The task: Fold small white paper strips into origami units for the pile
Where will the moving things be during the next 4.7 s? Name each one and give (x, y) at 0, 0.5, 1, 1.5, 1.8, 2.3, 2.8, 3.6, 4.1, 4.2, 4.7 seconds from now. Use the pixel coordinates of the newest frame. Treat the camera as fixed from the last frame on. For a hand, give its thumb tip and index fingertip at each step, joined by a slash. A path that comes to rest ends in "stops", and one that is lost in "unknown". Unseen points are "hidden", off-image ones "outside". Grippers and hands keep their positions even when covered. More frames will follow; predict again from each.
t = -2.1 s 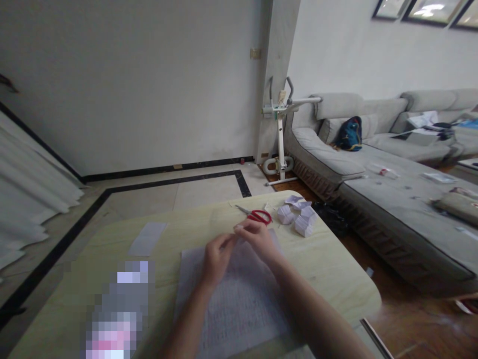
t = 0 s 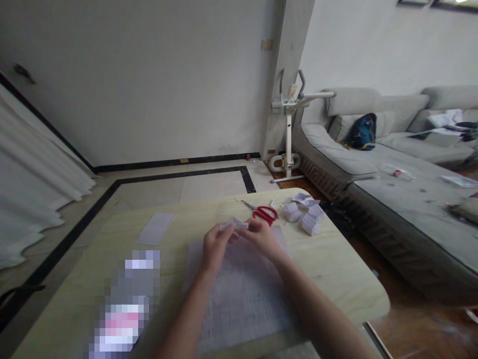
left hand: (233, 226)/(234, 227) (238, 228)/(238, 233) (236, 227)/(238, 235) (236, 227)/(240, 233) (234, 226)/(230, 216) (240, 230)/(241, 223) (234, 227)/(235, 222) (234, 231)/(236, 222) (232, 231)/(235, 224) (232, 230)/(237, 225) (231, 229)/(236, 221)
right hand: (238, 229)/(241, 234) (245, 222)/(246, 232) (249, 219)/(247, 231) (247, 218)/(246, 232) (240, 226)/(241, 233) (240, 225)/(241, 230) (242, 225)/(243, 229) (245, 233)/(243, 230) (245, 233)/(243, 229) stops

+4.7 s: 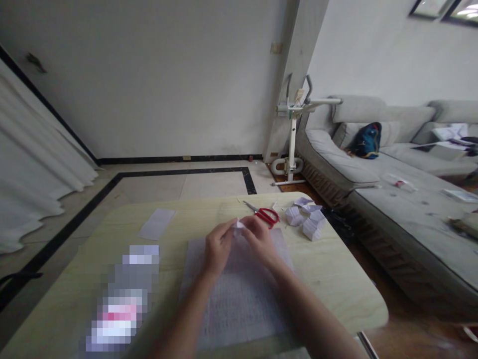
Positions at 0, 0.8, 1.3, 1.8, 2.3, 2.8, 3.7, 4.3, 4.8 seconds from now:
left hand: (232, 229)/(238, 221) (234, 227)/(234, 217) (234, 225)/(234, 220) (237, 227)/(237, 223) (231, 225)/(231, 222) (237, 228)/(236, 225) (240, 230)/(239, 224) stops
right hand: (244, 230)/(242, 226) (245, 230)/(238, 226) (242, 233)/(240, 230) (243, 232)/(244, 215) (243, 234)/(243, 223) (247, 229)/(243, 227) (242, 227)/(240, 226) (244, 229)/(241, 222) (246, 231)/(243, 221)

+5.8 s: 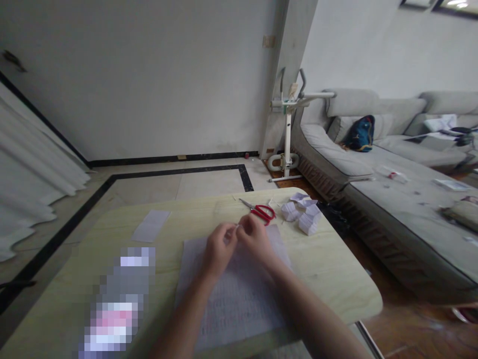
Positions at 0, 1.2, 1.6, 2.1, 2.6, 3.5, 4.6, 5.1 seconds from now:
left hand: (236, 231)/(237, 228) (231, 225)/(233, 227) (234, 227)/(237, 229) (236, 227)/(239, 230) (231, 224)/(233, 223) (237, 230)/(241, 231) (229, 223)/(233, 222) (237, 228)/(239, 228)
right hand: (242, 230)/(242, 229) (236, 225)/(236, 229) (239, 223)/(238, 225) (243, 219)/(243, 225) (241, 220)/(241, 224) (238, 226)/(238, 229) (240, 222)/(238, 220) (239, 223)/(239, 229)

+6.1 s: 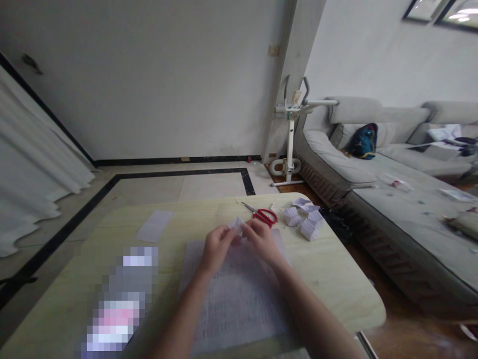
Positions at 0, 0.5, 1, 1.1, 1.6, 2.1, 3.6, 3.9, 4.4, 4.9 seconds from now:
left hand: (237, 228)/(238, 234) (234, 226)/(237, 229) (231, 225)/(230, 222) (230, 225)/(229, 220) (235, 231)/(236, 225) (236, 229)/(237, 225) (232, 226)/(233, 228) (233, 227)/(231, 226) (236, 230)/(236, 228) (234, 230)/(236, 227)
right hand: (243, 226)/(243, 234) (243, 227)/(245, 235) (240, 236)/(238, 224) (238, 237)/(235, 228) (237, 231)/(237, 226) (242, 229)/(239, 225) (242, 225)/(243, 227) (243, 224)/(244, 227) (242, 227)/(243, 231) (240, 228)/(239, 226)

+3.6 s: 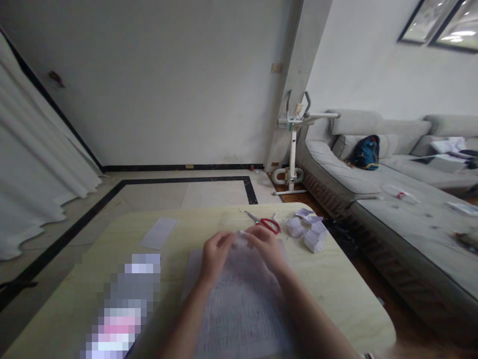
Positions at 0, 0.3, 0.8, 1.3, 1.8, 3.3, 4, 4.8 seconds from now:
left hand: (235, 235)/(236, 237) (236, 236)/(235, 235) (240, 240)/(239, 237) (238, 239)/(239, 236) (238, 239)/(235, 231) (240, 241)/(239, 242) (239, 239)/(240, 245) (240, 240)/(239, 251)

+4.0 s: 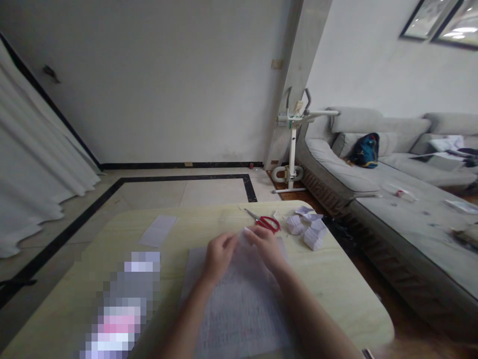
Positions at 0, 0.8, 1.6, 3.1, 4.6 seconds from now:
left hand: (239, 237)/(240, 243) (239, 238)/(238, 248) (237, 236)/(239, 243) (240, 240)/(243, 232) (238, 236)/(237, 232)

